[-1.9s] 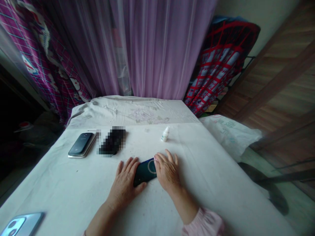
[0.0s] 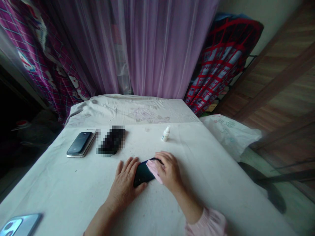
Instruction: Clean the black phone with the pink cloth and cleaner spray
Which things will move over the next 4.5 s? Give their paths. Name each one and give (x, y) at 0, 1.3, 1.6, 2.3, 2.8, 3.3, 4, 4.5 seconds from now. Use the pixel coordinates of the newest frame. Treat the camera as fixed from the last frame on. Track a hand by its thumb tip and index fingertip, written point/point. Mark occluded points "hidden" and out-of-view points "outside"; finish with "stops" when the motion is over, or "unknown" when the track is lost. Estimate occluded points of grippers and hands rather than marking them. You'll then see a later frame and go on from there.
white spray bottle with teal label: (166, 134) (164, 140) (164, 141) (164, 144) stops
left hand: (144, 182)/(141, 163) (144, 184)/(141, 163) (144, 184)/(141, 163) (147, 184)/(141, 162) (154, 157)/(154, 152) (157, 157)/(157, 152) (157, 156)/(159, 155) (157, 156)/(159, 156)
right hand: (158, 159)/(155, 157) (164, 141)/(159, 135) (164, 143)/(159, 137) (166, 148)/(162, 138) (164, 148)/(161, 138) (164, 146)/(160, 138) (165, 142)/(159, 134) (164, 141)/(159, 134)

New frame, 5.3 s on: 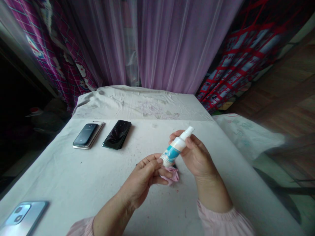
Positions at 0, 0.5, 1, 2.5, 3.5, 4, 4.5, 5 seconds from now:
white spray bottle with teal label: (176, 147) (176, 147) (175, 146) (171, 149) (173, 151) stops
left hand: (166, 157)/(169, 161) (166, 157)/(170, 163) (162, 155)/(172, 164) (173, 166)/(164, 154) (177, 170)/(165, 157) stops

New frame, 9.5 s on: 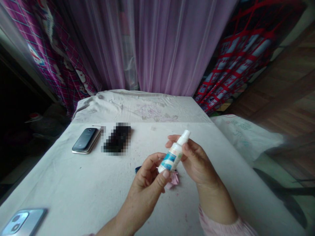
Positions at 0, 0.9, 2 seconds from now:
white spray bottle with teal label: (174, 153) (170, 153) (167, 152)
left hand: (171, 169)/(168, 158) (172, 169)/(171, 160) (167, 163)/(170, 160)
right hand: (183, 144)/(171, 138) (177, 146)/(169, 143) (175, 142)/(166, 138)

